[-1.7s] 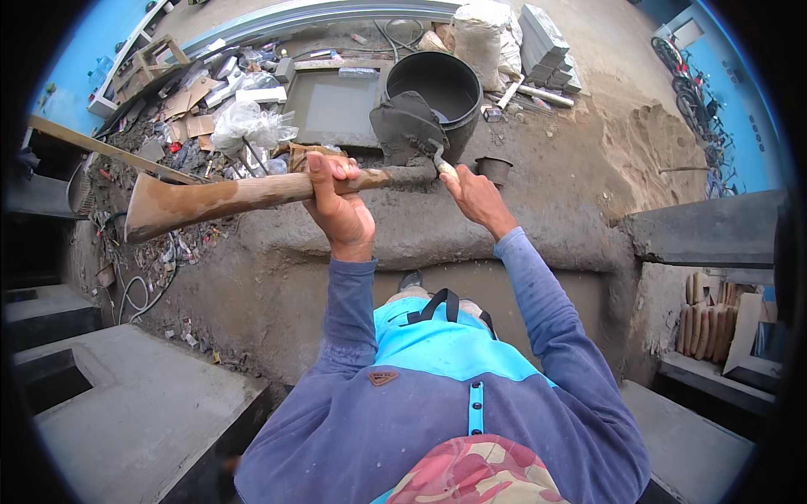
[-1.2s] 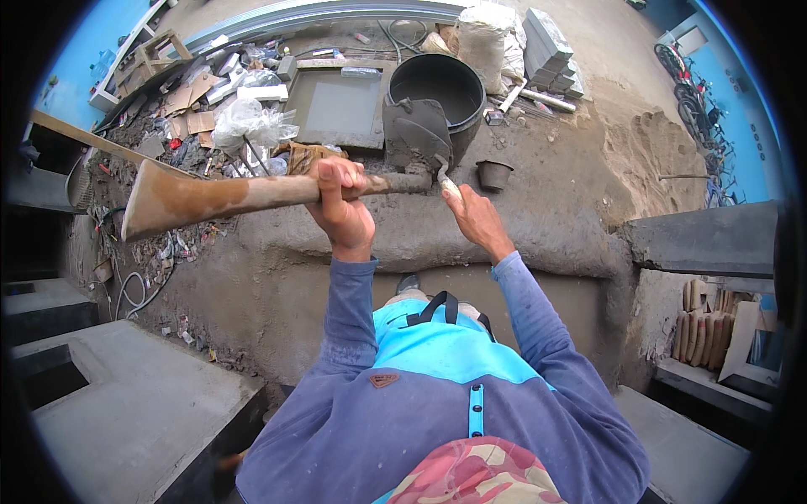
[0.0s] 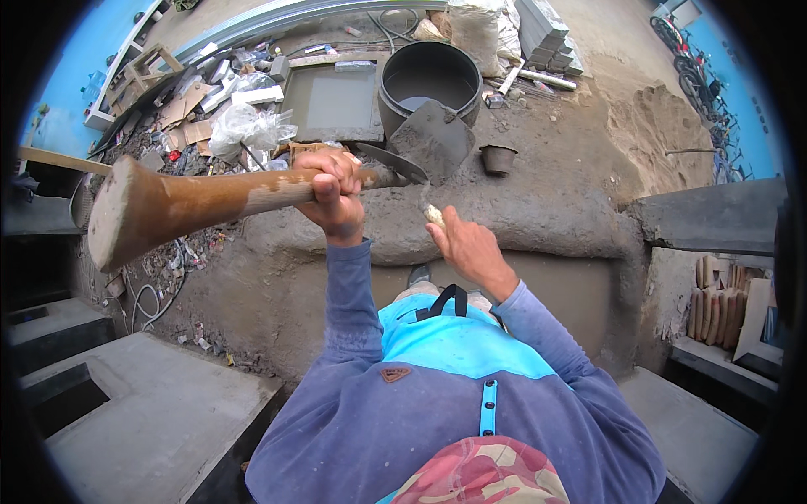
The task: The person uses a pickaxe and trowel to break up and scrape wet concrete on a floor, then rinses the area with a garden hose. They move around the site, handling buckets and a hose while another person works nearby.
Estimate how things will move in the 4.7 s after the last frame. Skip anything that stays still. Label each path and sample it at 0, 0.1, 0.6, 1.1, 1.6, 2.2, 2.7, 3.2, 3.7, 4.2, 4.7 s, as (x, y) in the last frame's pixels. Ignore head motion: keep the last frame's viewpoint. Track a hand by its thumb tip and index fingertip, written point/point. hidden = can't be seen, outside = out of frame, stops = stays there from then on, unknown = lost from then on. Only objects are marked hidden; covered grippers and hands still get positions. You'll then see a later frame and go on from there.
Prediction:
wooden-handled hoe: (322, 184) (324, 187) (327, 193) (343, 184) (333, 163) (340, 138) (344, 158) (363, 161) (390, 173) (355, 216) (368, 233)
pointed steel trowel: (411, 176) (415, 168) (391, 158) (378, 159) (389, 175) (407, 174) (404, 177) (445, 169) (500, 203) (492, 226) (474, 224)
left hand: (316, 185)/(334, 172) (312, 195)/(336, 174) (305, 223)/(334, 205) (337, 219)/(342, 204) (228, 216)/(300, 149) (280, 119)/(297, 119) (258, 140)/(291, 146) (281, 142)/(312, 149) (243, 176)/(286, 166) (321, 215)/(325, 216) (341, 224)/(337, 227)
right hand: (431, 217)/(449, 215) (432, 217)/(450, 212) (420, 204)/(440, 193) (416, 217)/(439, 208) (413, 239)/(435, 234) (418, 235)/(433, 231) (411, 235)/(424, 228) (429, 214)/(444, 210) (500, 249)/(489, 263) (503, 287)/(500, 287) (498, 253)/(496, 253)

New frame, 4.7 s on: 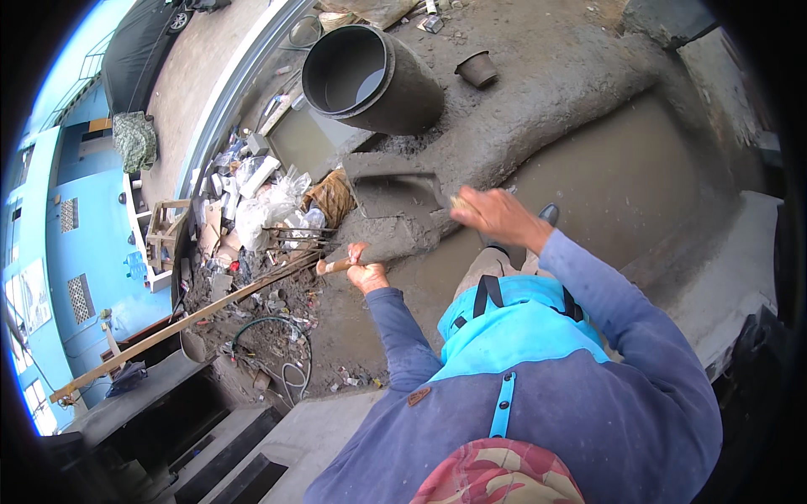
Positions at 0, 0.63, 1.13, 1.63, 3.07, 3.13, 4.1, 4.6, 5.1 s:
wooden-handled hoe: (376, 242) (379, 215) (392, 202) (437, 187) (653, 174) (645, 173) (680, 174) (634, 236) (683, 197)
pointed steel trowel: (419, 192) (467, 209) (470, 178) (550, 157) (661, 416) (660, 416) (658, 425) stops
left hand: (349, 252)/(348, 256) (358, 226)/(357, 228) (364, 212)/(364, 215) (366, 201)/(390, 190) (648, 170)/(638, 163) (635, 173)/(627, 162) (663, 178)/(657, 179) (625, 227)/(620, 231) (675, 198)/(671, 202)
right hand: (458, 203)/(469, 197) (501, 242)/(513, 234) (500, 224)/(517, 220) (558, 189)/(568, 196) (668, 420)/(661, 416) (667, 422)/(661, 417) stops

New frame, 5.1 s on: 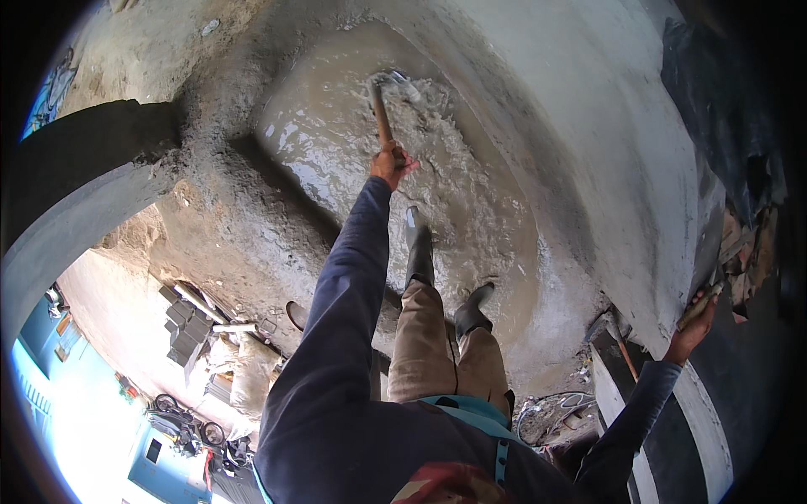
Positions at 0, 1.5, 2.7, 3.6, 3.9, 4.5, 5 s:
wooden-handled hoe: (382, 118) (392, 191) (376, 142) (468, 239) (516, 302) (569, 354) (618, 348)
pointed steel trowel: (709, 295) (705, 304) hidden (710, 284) (705, 295) (538, 417) (493, 410)
left hand: (390, 141)/(399, 149) (393, 228)/(402, 227) (400, 181)/(406, 186) (468, 286)/(464, 284) (491, 350)/(490, 344) (547, 374)/(543, 373) (622, 353)/(620, 355)
right hand: (715, 298)/(707, 285) (716, 296)/(709, 287) (699, 305)/(716, 298) (712, 292)/(709, 280) (700, 309)/(703, 300) (521, 432)/(519, 433) (483, 420)/(475, 423)

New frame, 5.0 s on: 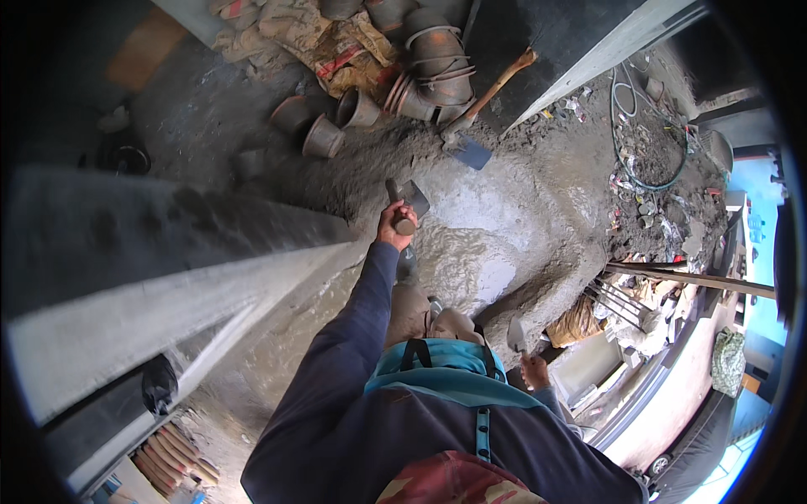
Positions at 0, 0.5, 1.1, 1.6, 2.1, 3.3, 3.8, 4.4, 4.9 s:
wooden-handled hoe: (400, 204) (435, 138) (495, 116) (506, 106) stops
pointed steel trowel: (517, 340) (511, 302) (550, 238) (533, 221) (431, 118) (342, 65) outside (411, 22) (406, 41)
small cement-stained bucket: (324, 136) (324, 136) (324, 136) (324, 136) (324, 136) (312, 103) outside (343, 1) outside
small cement-stained bucket: (358, 108) (358, 108) (358, 108) (358, 108) (358, 108) (333, 93) outside (347, 7) (339, 1)
left hand: (400, 201)/(401, 207) (452, 128)/(452, 132) (515, 114)/(519, 119) (526, 94)/(524, 105) (322, 120)/(325, 125) (310, 104)/(308, 110) outside (333, 13)/(345, 5) (330, 3)/outside
right hand: (522, 357)/(523, 366) (515, 330)/(516, 338) (560, 262)/(559, 270) (547, 241)/(549, 250) (448, 142)/(454, 139) (336, 78)/(341, 83) outside (398, 30)/(398, 34) (384, 53)/(388, 58)

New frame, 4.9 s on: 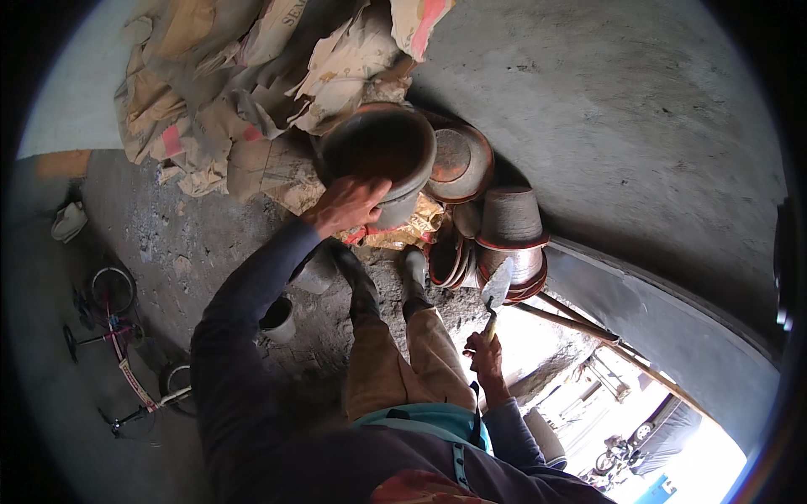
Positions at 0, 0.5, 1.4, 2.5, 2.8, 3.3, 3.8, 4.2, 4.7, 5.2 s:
pointed steel trowel: (496, 292) (514, 305) (360, 274) (252, 297) (340, 206) (560, 242) (432, 413) (412, 429) (470, 457) (454, 461)
small cement-stained bucket: (377, 154) (437, 170) hidden hidden hidden hidden hidden hidden hidden hidden
small cement-stained bucket: (381, 174) (452, 176) hidden hidden hidden hidden hidden hidden hidden hidden
small cement-stained bucket: (385, 192) (477, 175) (443, 144) (443, 144) (443, 144) hidden hidden hidden hidden hidden
small cement-stained bucket: (315, 270) (315, 270) (315, 270) (310, 289) (372, 262) (482, 148) hidden hidden hidden hidden
small grey bucket: (276, 318) (276, 318) (276, 318) (285, 313) (323, 269) (496, 124) (447, 115) (447, 115) (447, 115) hidden
left hand: (376, 207)/(382, 187) (402, 163)/(398, 149) (310, 316)/(312, 317) (299, 333)/(293, 329) (339, 293)/(325, 280) (490, 192)/(503, 154) (413, 198)/(416, 176) (289, 272)/(287, 270) (480, 270)/(480, 266) (517, 369)/(511, 362)
right hand: (476, 334)/(477, 335) (496, 343)/(498, 344) (390, 300)/(393, 285) (292, 338)/(297, 318) (341, 293)/(364, 268) (511, 279)/(519, 271) (405, 426)/(407, 429) (377, 427)/(377, 428) (448, 453)/(446, 452) (452, 453)/(447, 450)

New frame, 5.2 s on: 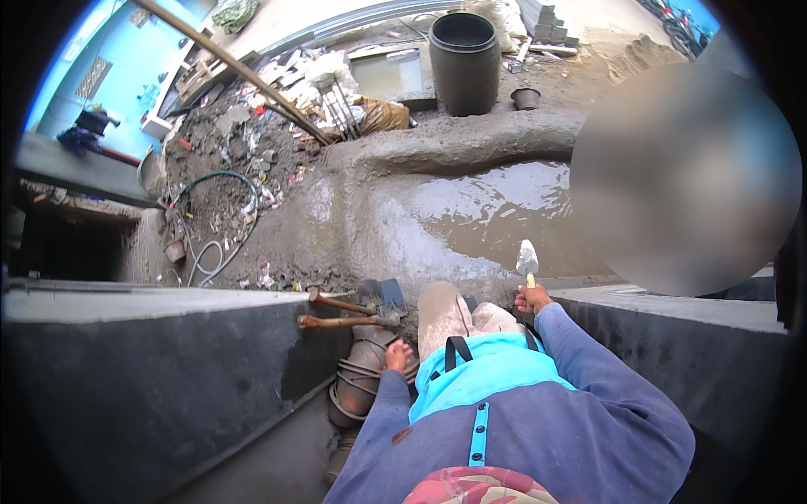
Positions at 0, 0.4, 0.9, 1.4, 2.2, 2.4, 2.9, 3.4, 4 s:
pointed steel trowel: (528, 263) (545, 232) (539, 153) (485, 33) (464, 64) (469, 64) (459, 36) (471, 34) (471, 35)
left hand: (400, 341)/(403, 340) (405, 294)/(406, 297) (408, 141)/(407, 145) (463, 40)/(459, 39) (460, 47)/(459, 50) (461, 48)/(459, 51) (460, 47)/(459, 49) (459, 45)/(456, 50) (454, 37)/(453, 44)
right hand: (519, 287)/(520, 289) (531, 250)/(534, 254) (530, 170)/(532, 176) (490, 44)/(493, 48) (469, 64)/(469, 66) (470, 69)/(471, 69) (468, 37)/(472, 39) (478, 43)/(480, 44) (477, 44)/(481, 48)

